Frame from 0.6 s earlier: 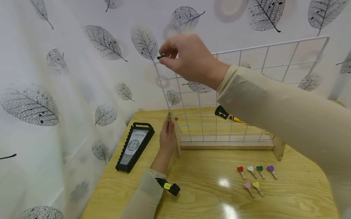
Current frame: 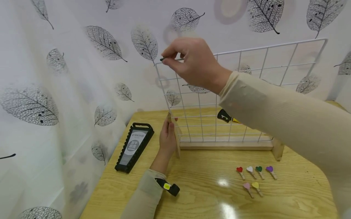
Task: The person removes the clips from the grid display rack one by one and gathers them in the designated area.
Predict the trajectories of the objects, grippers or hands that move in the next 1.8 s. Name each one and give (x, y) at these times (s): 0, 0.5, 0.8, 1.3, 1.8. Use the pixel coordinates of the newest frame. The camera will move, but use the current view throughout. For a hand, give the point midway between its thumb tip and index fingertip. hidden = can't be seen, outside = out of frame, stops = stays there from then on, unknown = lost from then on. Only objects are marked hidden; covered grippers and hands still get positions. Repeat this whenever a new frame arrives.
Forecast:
green heart wooden clip: (163, 60) (191, 95) (227, 120) (265, 166) (273, 189)
right hand: (163, 59) (190, 95) (228, 117) (264, 165) (272, 186)

